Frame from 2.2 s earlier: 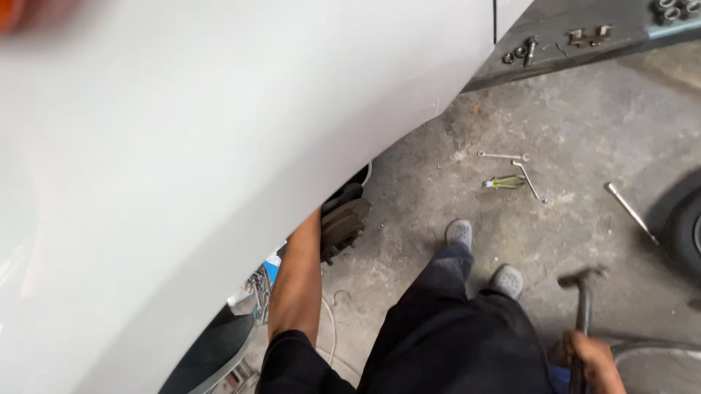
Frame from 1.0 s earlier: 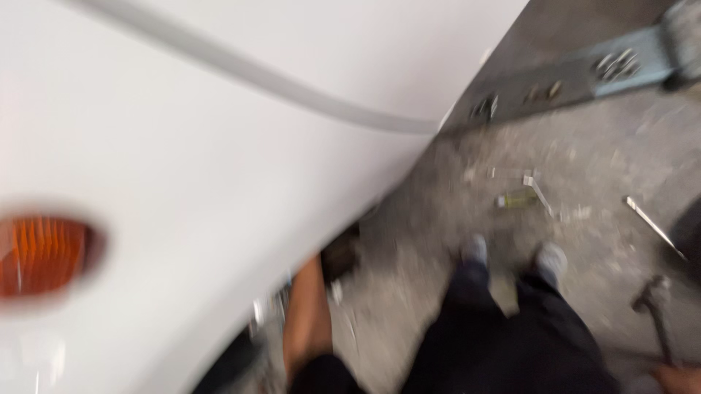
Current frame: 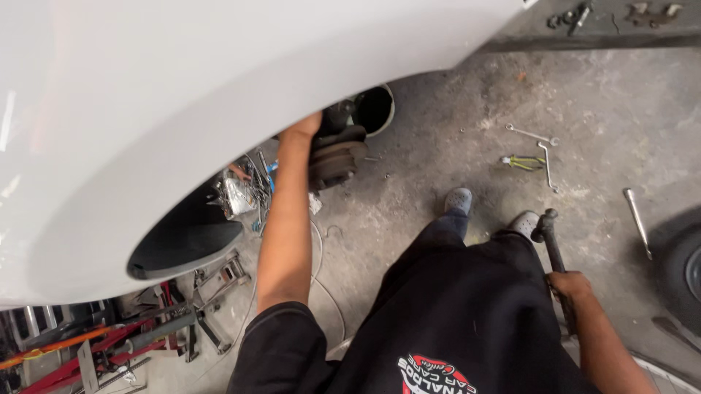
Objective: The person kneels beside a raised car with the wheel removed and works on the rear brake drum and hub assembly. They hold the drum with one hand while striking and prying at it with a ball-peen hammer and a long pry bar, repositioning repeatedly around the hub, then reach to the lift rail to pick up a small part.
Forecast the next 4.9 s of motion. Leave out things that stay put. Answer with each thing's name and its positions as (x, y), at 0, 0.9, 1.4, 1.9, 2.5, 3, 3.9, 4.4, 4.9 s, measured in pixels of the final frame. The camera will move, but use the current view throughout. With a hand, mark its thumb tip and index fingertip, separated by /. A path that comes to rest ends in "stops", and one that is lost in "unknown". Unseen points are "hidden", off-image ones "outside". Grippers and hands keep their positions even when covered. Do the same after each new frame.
ball-peen hammer: (556, 266) (532, 274) (454, 258) (452, 243) (447, 246) (443, 248) (447, 300) (475, 291) (493, 293)
small black cylindrical part: hidden (332, 293) (297, 317) (335, 230) (352, 202) (346, 217) (394, 241) (433, 158) hidden
left hand: (321, 96)/(297, 97) (338, 299)/(331, 297) (311, 316)/(304, 313) (343, 231)/(337, 231) (353, 196)/(348, 201) (355, 214)/(354, 215) (401, 250)/(397, 240) (445, 166)/(434, 159) (457, 140)/(448, 134)
right hand: (542, 276)/(549, 289) (513, 287)/(517, 296) (453, 274)/(459, 274) (438, 260)/(453, 259) (442, 271)/(450, 274) (434, 245)/(434, 249) (430, 300)/(429, 302) (460, 297)/(461, 302) (481, 304)/(480, 309)

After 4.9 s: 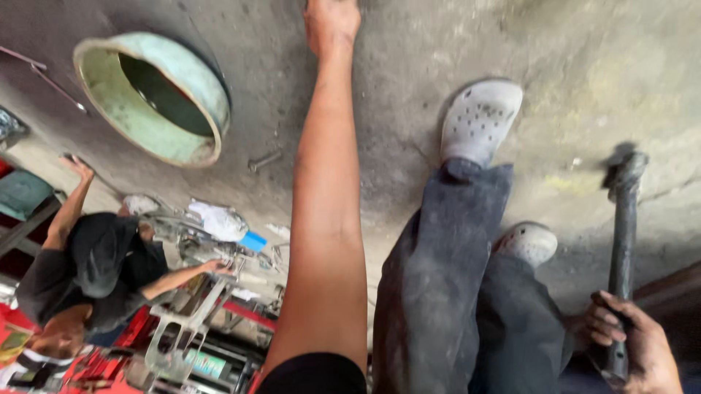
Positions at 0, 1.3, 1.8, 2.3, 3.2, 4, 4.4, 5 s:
ball-peen hammer: (623, 257) hidden outside hidden hidden hidden hidden hidden
right hand: (609, 298)/(614, 313) (636, 281)/(618, 299) outside unknown

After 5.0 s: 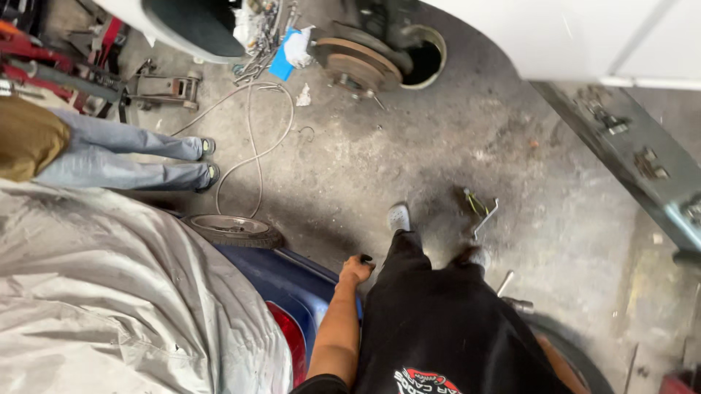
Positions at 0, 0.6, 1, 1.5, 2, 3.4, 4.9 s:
ball-peen hammer: (521, 312) (479, 269) (460, 259) (472, 235) (426, 131) (411, 102) (410, 98)
small black cylindrical part: (366, 260) (300, 84) hidden hidden hidden hidden hidden
left hand: (359, 251)/(353, 247) (316, 83)/(318, 81) (359, 25)/(360, 18) (373, 18)/(375, 10) (362, 20)/(369, 12) (370, 18)/(380, 13) (366, 5)/outside
right hand: (513, 331)/(517, 342) (471, 275)/(468, 281) (448, 289)/(449, 288) (455, 247)/(452, 255) (428, 137)/(413, 151) (414, 101)/(404, 119) (414, 86)/(404, 105)

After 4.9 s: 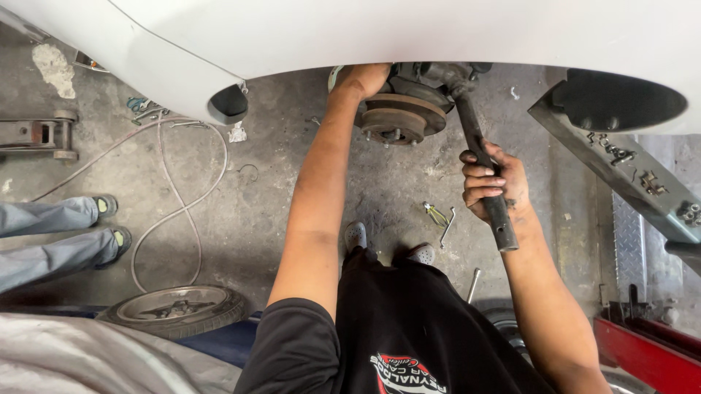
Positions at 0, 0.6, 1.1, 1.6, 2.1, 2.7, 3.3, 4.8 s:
ball-peen hammer: (480, 151) (478, 147) (480, 142) (480, 144) (489, 142) (477, 141) (487, 157) (477, 337)
left hand: (390, 54)/(389, 43) (392, 44)/(381, 29) (389, 44)/(383, 33) (388, 45)/(380, 35) (390, 49)/(386, 45) (388, 43)/(383, 58) (386, 45)/(377, 51) (404, 47)/(400, 29)
right hand: (481, 139)/(474, 158) (487, 140)/(479, 159) (489, 134)/(480, 153) (491, 133)/(483, 150) (497, 132)/(489, 149) (494, 132)/(487, 150) (495, 150)/(487, 168) (473, 341)/(464, 332)

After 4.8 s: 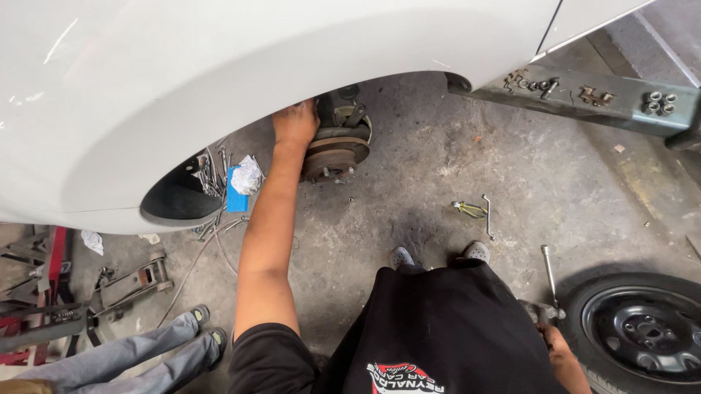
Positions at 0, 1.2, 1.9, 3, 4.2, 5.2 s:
ball-peen hammer: (542, 322) (537, 314) (537, 321) (533, 324) (554, 354) (573, 337)
small black cylindrical part: hidden hidden hidden hidden (507, 91) (400, 236)
left hand: (315, 103)/(306, 93) (315, 108)/(319, 89) (322, 106)/(325, 89) (305, 108)/(300, 94) (524, 89)/(509, 66) (413, 233)/(408, 227)
right hand: (538, 327)/(526, 321) (527, 317)/(517, 325) (524, 316)/(513, 325) (516, 308)/(516, 315) (535, 344)/(536, 354) (567, 333)/(557, 343)

